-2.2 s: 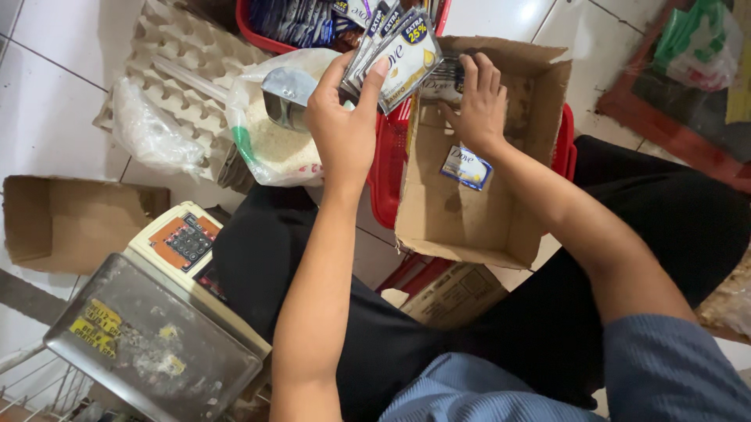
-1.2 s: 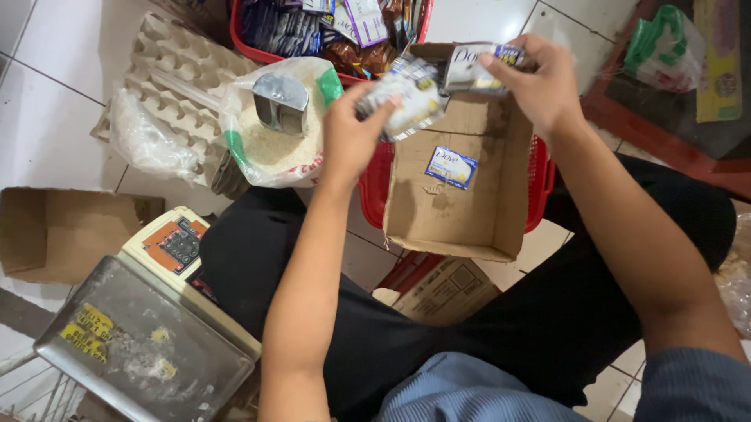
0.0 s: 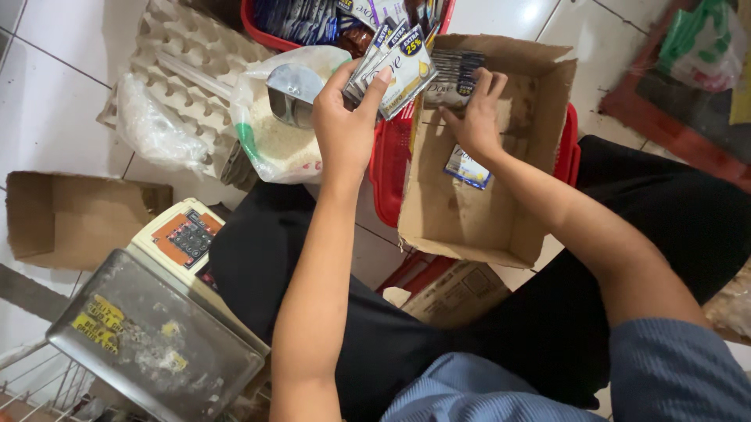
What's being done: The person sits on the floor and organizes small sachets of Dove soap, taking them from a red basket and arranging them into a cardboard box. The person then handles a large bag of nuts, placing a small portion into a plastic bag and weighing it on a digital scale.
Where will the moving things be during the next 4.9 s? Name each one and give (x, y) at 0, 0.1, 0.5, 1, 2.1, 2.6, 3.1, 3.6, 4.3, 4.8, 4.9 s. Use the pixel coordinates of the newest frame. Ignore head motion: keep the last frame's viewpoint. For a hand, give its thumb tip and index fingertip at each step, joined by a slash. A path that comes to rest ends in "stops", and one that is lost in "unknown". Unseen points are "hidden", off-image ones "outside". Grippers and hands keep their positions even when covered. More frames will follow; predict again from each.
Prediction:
stack of silver Dove sachets: (395, 68) (396, 69) (423, 90) (463, 125) (385, 66) (385, 69) (387, 70) (395, 72) (405, 92) (391, 72) (390, 71)
silver Dove sachet: hidden hidden hidden (505, 101) (446, 96) (446, 87) (451, 89) (448, 96) (448, 96) hidden hidden
silver Dove sachet: hidden hidden hidden hidden hidden hidden hidden hidden (480, 67) (446, 98) (444, 96)
left hand: (385, 71)/(380, 63) (387, 71)/(380, 63) (415, 89)/(410, 77) (466, 127)/(461, 94) (381, 76)/(369, 54) (385, 74)/(374, 55) (386, 77)/(372, 57) (393, 74)/(381, 56) (407, 81)/(402, 71) (385, 65)/(380, 52) (385, 64)/(379, 51)
right hand: (444, 109)/(476, 70) (447, 115)/(477, 72) (473, 83)/(482, 54) (497, 102)/(514, 79) (451, 111)/(461, 93) (448, 96)/(469, 79) (453, 102)/(484, 55) (466, 88)/(500, 39) (475, 69)/(489, 46) (448, 112)/(450, 100) (447, 110)/(452, 97)

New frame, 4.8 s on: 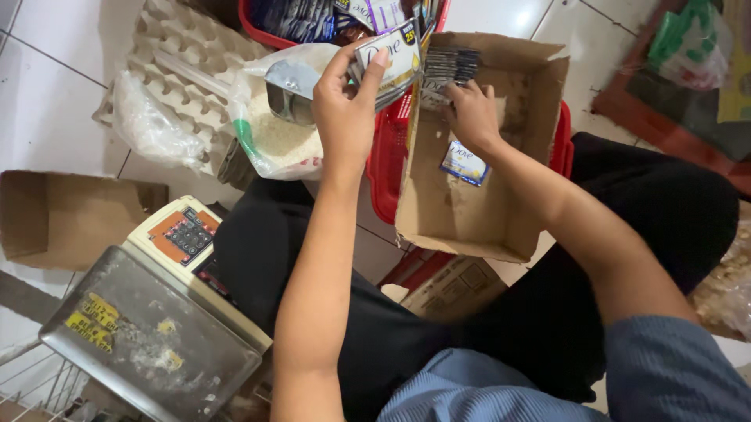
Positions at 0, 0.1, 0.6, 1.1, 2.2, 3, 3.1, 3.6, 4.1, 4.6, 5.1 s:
stack of silver Dove sachets: (388, 62) (387, 61) (382, 62) (382, 67) (393, 88) (389, 77) (390, 79) (437, 107) (475, 89) (444, 96) (449, 88)
left hand: (383, 55)/(377, 43) (382, 54)/(376, 42) (374, 57)/(372, 45) (376, 60)/(371, 48) (391, 71)/(389, 62) (392, 68)/(388, 61) (393, 68)/(390, 61) (432, 107)/(435, 89) (424, 77)/(404, 47) (437, 121)/(427, 92) (421, 96)/(418, 80)
right hand: (443, 108)/(445, 96) (442, 106)/(447, 94) (445, 107)/(483, 55) (446, 109)/(489, 49) (457, 98)/(467, 87) (445, 99)/(461, 54) (446, 103)/(463, 53) (463, 86)/(478, 34) (483, 91)/(487, 77) (445, 114)/(456, 93) (447, 102)/(473, 58)

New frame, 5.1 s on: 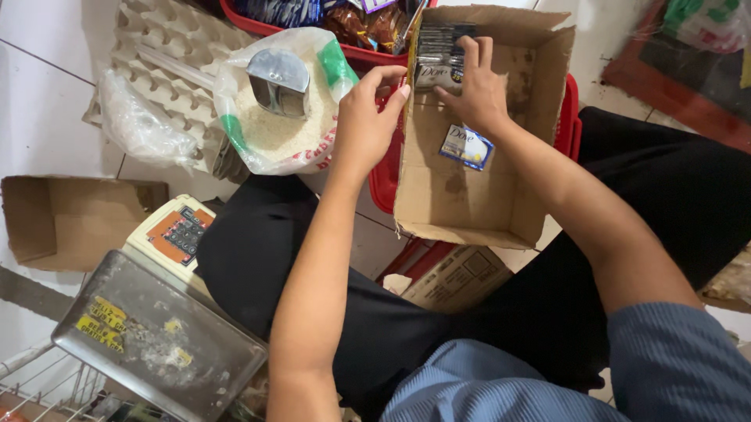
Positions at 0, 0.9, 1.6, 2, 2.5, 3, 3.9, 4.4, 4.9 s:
bunch of blue Dove sachets: hidden hidden (273, 2) (273, 2) (271, 7) (281, 7) (484, 78) (486, 136) (487, 144)
left hand: (406, 87)/(402, 70) (385, 115)/(382, 101) (184, 8)/outside (261, 58)/(203, 0) (259, 72)/(211, 14) (261, 70)/(215, 24) (328, 64)/(329, 70) (418, 121)/(438, 164) (452, 128)/(462, 126)
right hand: (438, 90)/(463, 41) (458, 165)/(462, 130) (316, 21)/outside (301, 13)/(264, 5) (279, 13)/(261, 3) (284, 14)/outside (493, 81)/(496, 61) (503, 164)/(496, 132) (505, 175)/(484, 168)

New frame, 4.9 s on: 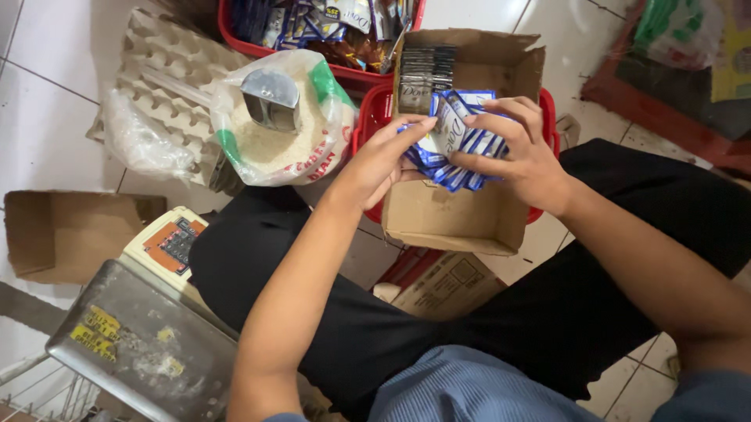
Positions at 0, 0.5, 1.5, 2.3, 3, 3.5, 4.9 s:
bunch of blue Dove sachets: (458, 141) (443, 161) (445, 173) stops
silver Dove sachet: hidden hidden hidden outside (477, 127) (461, 102) (420, 81)
silver Dove sachet: hidden hidden hidden hidden (451, 78) (388, 56) (376, 10)
left hand: (423, 126)/(435, 125) (429, 155)/(427, 155) (370, 84)/(335, 26) (337, 75)/(298, 25) (443, 102)/(443, 89) (388, 70)/(380, 57) (375, 22)/(371, 11)
right hand: (476, 169)/(454, 161) (473, 169)/(437, 162) (413, 104)/(397, 70) outside (481, 94)/(481, 94) (477, 99)/(486, 90) (429, 103)/(452, 83)

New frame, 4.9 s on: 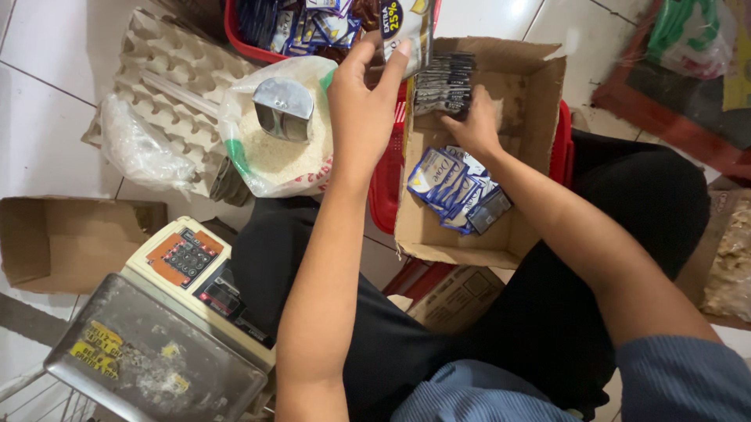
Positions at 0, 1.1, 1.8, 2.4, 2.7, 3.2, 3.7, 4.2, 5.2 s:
silver Dove sachet: (440, 100) (451, 112) hidden hidden hidden hidden hidden hidden hidden
silver Dove sachet: (406, 33) (452, 61) (467, 119) (451, 101) (450, 96) (451, 94) (451, 94) (452, 96) (464, 121)
left hand: (405, 46)/(399, 33) (423, 69)/(413, 52) (423, 137)/(420, 89) (411, 148)/(426, 109) (423, 140)/(426, 122) (417, 148)/(425, 139) (417, 147)/(424, 140) (426, 157)/(419, 115) (457, 126)/(454, 99)
right hand: (443, 117)/(467, 97) (477, 107)/(502, 69) (464, 122)/(472, 104) (442, 119)/(471, 94) (449, 118)/(472, 86) (444, 109)/(484, 64) (436, 110)/(481, 63) (433, 116)/(489, 62) (462, 160)/(468, 150)

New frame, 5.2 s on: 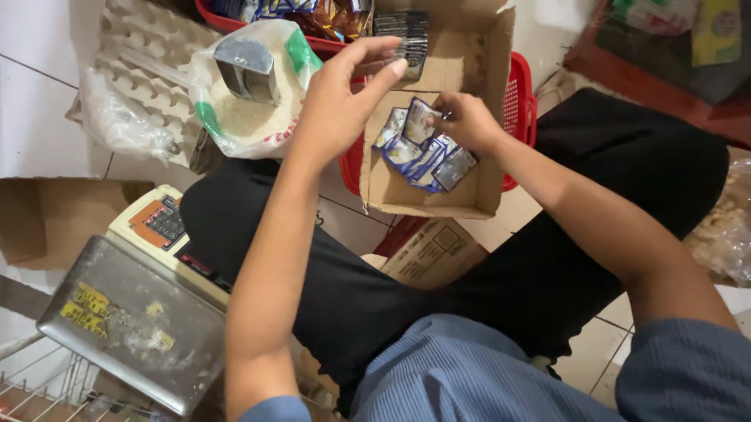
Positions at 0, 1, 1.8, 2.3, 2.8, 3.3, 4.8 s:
blue Dove sachet: (421, 121) (431, 106) (398, 79) (380, 78) (379, 75) (382, 69) (375, 71)
blue Dove sachet pair: hidden hidden (404, 135) (404, 135) (408, 140) (407, 142) (437, 118)
left hand: (397, 68)/(395, 43) (429, 103)/(423, 86) (393, 90)/(389, 68) (379, 82)/(375, 68) (379, 79)/(376, 65) (381, 74)/(380, 62) (369, 71)/(374, 66)
right hand: (430, 122)/(436, 112) (443, 105)/(437, 103) (424, 111)/(430, 98) (413, 126)/(418, 114) (427, 141)/(437, 126) (428, 141)/(434, 134) (446, 104)/(441, 94)

